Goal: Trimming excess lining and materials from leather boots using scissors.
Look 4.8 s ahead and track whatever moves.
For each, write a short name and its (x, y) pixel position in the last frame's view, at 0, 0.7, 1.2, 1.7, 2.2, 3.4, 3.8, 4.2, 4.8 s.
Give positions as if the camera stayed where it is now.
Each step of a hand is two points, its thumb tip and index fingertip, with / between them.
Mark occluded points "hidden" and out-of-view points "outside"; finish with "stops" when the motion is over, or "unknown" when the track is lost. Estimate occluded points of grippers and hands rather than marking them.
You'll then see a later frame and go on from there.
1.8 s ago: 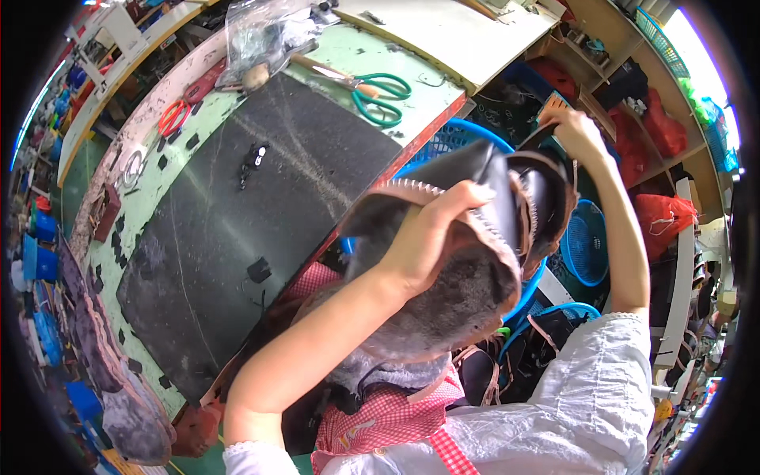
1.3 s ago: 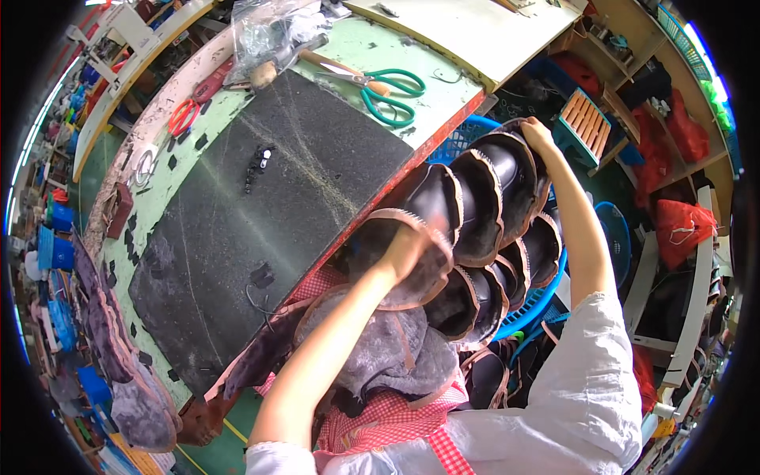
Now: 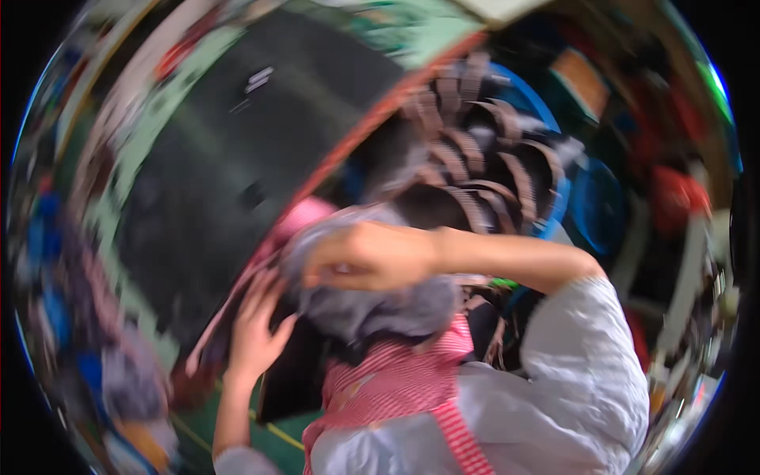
black fur-lined boot upper: (350, 291) (306, 302) (326, 296) (327, 298) (333, 313) (356, 289) (350, 292) (333, 296) (316, 312)
small black zipper slider: hidden hidden hidden (221, 131) (281, 313) hidden hidden hidden hidden
left hand: (289, 321)/(281, 287) (264, 378)/(266, 351) (280, 337)/(272, 330) (272, 329)/(267, 328) (285, 327)/(280, 324) (297, 302)/(300, 302) (292, 309)/(298, 310) (288, 325)/(290, 321) (277, 338)/(281, 330)
right hand: (334, 276)/(316, 269) (317, 404)/(280, 345) (248, 214)/(238, 214) (218, 135)/(215, 133) (284, 312)/(274, 296) (410, 281)/(406, 270) (409, 284)/(400, 279) (365, 301)/(357, 291) (305, 336)/(289, 321)

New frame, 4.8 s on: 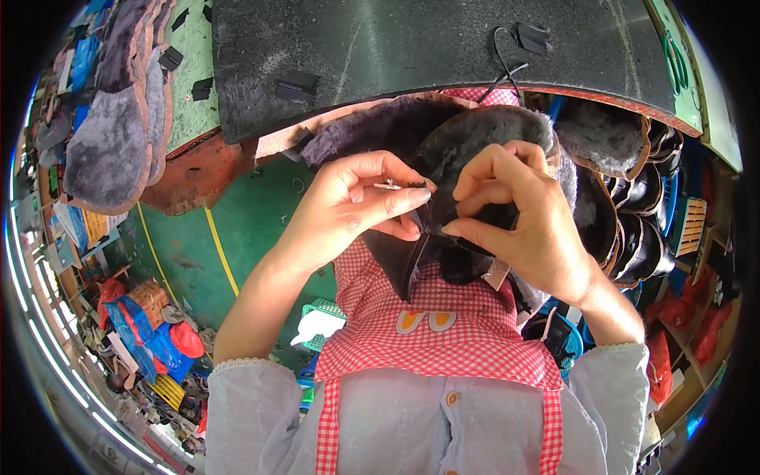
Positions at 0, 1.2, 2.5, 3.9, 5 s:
black fur-lined boot upper: (449, 196) (454, 187) (459, 184) outside outside
left hand: (420, 195)/(424, 188) (426, 202)/(435, 191) (437, 201)/(439, 198) outside (363, 43)/(409, 19)
right hand: (463, 224)/(473, 194) (457, 215)/(482, 204) (468, 218)/(489, 212) outside outside

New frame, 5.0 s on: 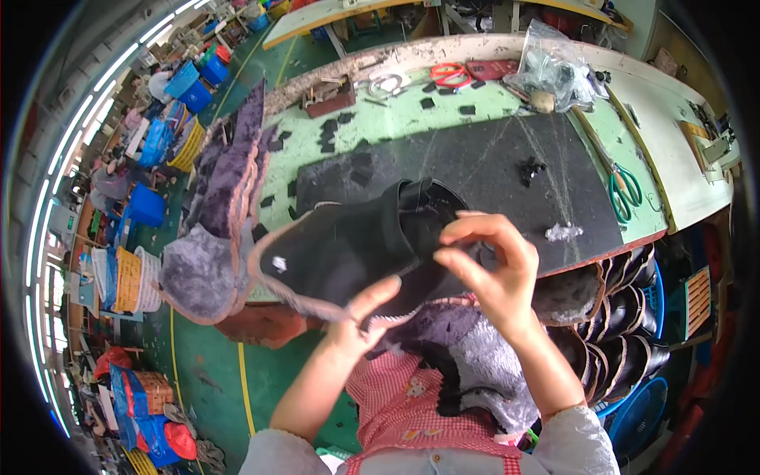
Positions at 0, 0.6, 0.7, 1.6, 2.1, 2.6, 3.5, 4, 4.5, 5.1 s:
black fur-lined boot upper: (356, 255) (360, 273) (361, 272) (384, 215) (365, 205) (371, 210) (380, 284) (379, 305) (346, 102) (355, 113)
green-handled scissors: (615, 173) (615, 173) (615, 173) (615, 173) (614, 173) (615, 175) (498, 271) (492, 272) (598, 168) (598, 158)
small black zipper slider: hidden hidden hidden hidden hidden hidden (385, 381) (373, 403) hidden hidden
left hand: (389, 286)/(414, 261) (400, 314)/(410, 264) (405, 312)/(414, 260) (361, 220)/(346, 146) (301, 204)/(304, 210) (343, 224)/(338, 202) (385, 263)/(380, 244) (395, 281)/(397, 230) (337, 95)/(312, 81) (370, 161)/(357, 152)
right hand: (440, 254)/(457, 227) (426, 276)/(439, 242) (426, 278)/(439, 246) (579, 207)/(580, 188) (626, 207)/(625, 181) (625, 204)/(629, 184) (488, 314)/(517, 270) (497, 313)/(519, 274) (590, 175)/(608, 182) (511, 192)/(503, 171)

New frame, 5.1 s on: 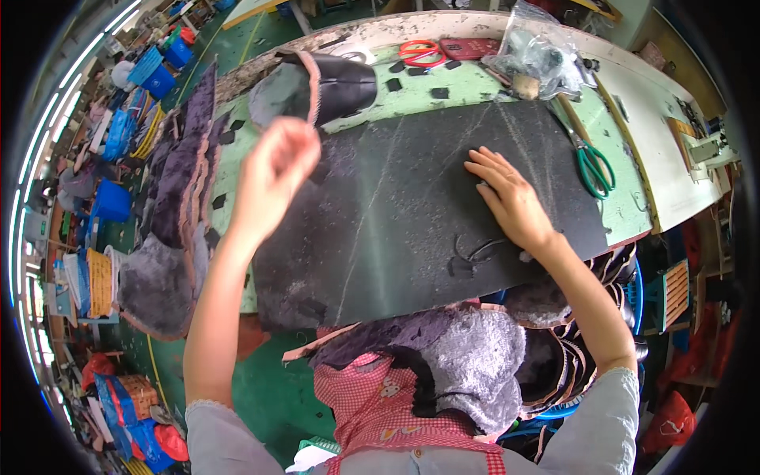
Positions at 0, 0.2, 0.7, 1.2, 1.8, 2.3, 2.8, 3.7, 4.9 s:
black fur-lined boot upper: (445, 342) (445, 342) (414, 349) (410, 347) (389, 351) (432, 347) (416, 348) (434, 356) (448, 338)
small black zipper slider: hidden hidden hidden hidden hidden hidden (438, 328) (444, 353) hidden
left hand: (320, 160)/(305, 151) (319, 367)/(307, 338) (365, 364)/(354, 354) (371, 388)/(368, 366) (310, 407)/(303, 397) (416, 338)/(423, 337) (355, 351)/(354, 348) (427, 364)/(424, 360) (426, 333)/(422, 333)
right hand: (485, 188)/(477, 165) (482, 244)/(471, 229) (370, 399)/(379, 366) (495, 250)/(478, 237) (437, 344)/(431, 337) (450, 333)/(448, 324) (451, 330)/(447, 317) (449, 360)/(446, 345) (518, 350)/(514, 343)

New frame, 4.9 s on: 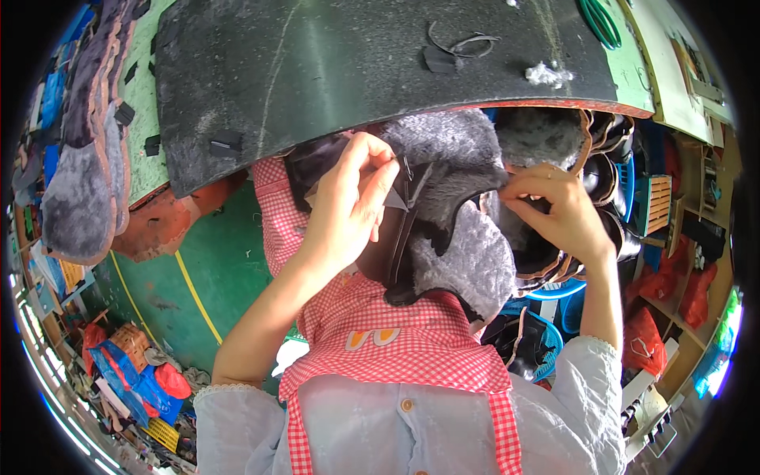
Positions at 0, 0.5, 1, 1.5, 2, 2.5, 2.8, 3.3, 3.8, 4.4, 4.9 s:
black fur-lined boot upper: (422, 184) (423, 184) (406, 198) (383, 211) (385, 211) (385, 206) (384, 206) (386, 206) (389, 206) stops
left hand: (393, 167)/(387, 168) (397, 166)/(389, 167) (372, 204)/(371, 200) (358, 227)/(362, 209) (360, 228)/(366, 210) (361, 220)/(368, 208) (364, 219)/(371, 210) (369, 221)/(373, 215) (379, 228)/(381, 224) (371, 212)/(374, 218) (377, 209)/(358, 184)
right hand: (516, 202)/(511, 192) (498, 190)/(501, 180) (441, 224)/(440, 208) (405, 235)/(399, 210) (404, 239)/(403, 209) (399, 228)/(406, 208) (402, 230)/(407, 208) (403, 234)/(411, 211) (406, 233)/(415, 213) (402, 247)/(383, 226) (399, 260)/(387, 249)

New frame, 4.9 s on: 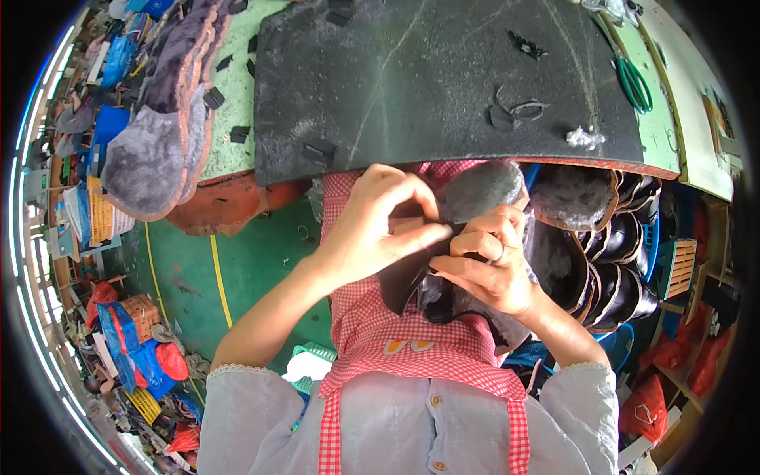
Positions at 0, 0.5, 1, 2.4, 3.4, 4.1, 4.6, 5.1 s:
black fur-lined boot upper: (449, 235) (386, 12) (357, 89) (347, 149) (362, 37) (370, 77) (355, 163) (268, 36)
green-handled scissors: (627, 69) (627, 69) (627, 69) (627, 69) (621, 77) (529, 93) (501, 121) (614, 73)
small black zipper slider: hidden hidden hidden (426, 99) hidden (410, 185) (344, 319) hidden
left hand: (438, 232)/(427, 208) (380, 19)/(326, 35) (386, 124)/(400, 118) (337, 203)/(410, 136) (311, 9)/(326, 44) (352, 51)/(341, 32) (362, 116)/(368, 54) (266, 52)/outside
right hand: (446, 280)/(440, 266) (547, 204)/(574, 164) (417, 122)/(432, 97) (423, 117)/(454, 87) (637, 113)/(640, 103) (519, 154)/(544, 96) (511, 181)/(537, 123) (596, 72)/(611, 87)

